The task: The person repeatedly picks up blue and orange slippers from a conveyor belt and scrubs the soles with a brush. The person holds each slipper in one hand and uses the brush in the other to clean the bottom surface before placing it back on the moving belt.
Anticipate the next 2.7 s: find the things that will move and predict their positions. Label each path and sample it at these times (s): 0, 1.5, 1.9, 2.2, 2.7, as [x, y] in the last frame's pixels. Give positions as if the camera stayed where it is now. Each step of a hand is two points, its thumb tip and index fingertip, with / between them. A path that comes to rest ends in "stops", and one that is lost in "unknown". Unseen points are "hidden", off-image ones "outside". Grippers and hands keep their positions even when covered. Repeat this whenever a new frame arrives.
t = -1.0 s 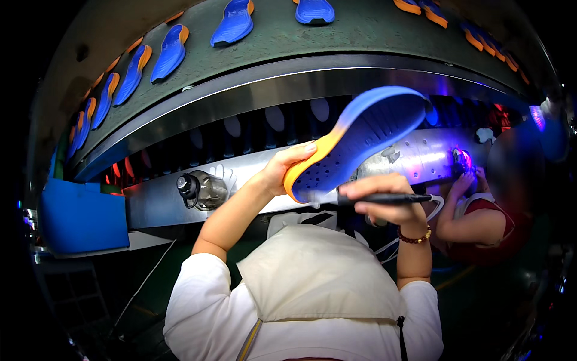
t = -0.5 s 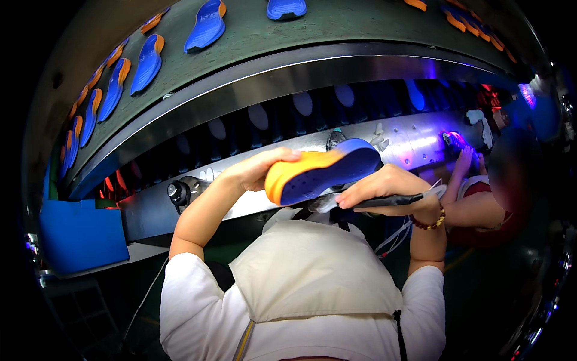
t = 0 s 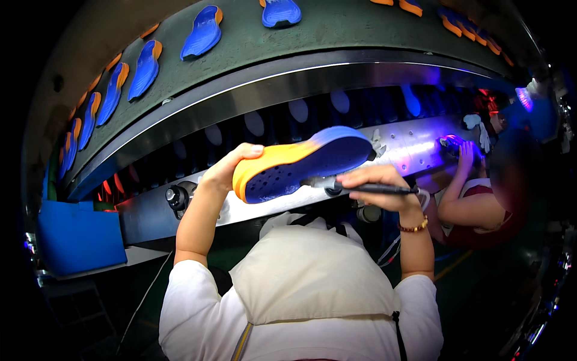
blue and orange slipper sole: [304, 165] [288, 109] [293, 102] [302, 100] [341, 161]
black-handled brush: [359, 187] [348, 173] [341, 196] [352, 181] [355, 204]
left hand: [257, 144]/[278, 155] [239, 123]/[292, 104] [258, 117]/[296, 97] [262, 108]/[302, 90] [315, 140]/[328, 147]
right hand: [353, 195]/[345, 184] [348, 180]/[341, 167] [335, 200]/[328, 186] [345, 184]/[338, 172] [350, 209]/[337, 203]

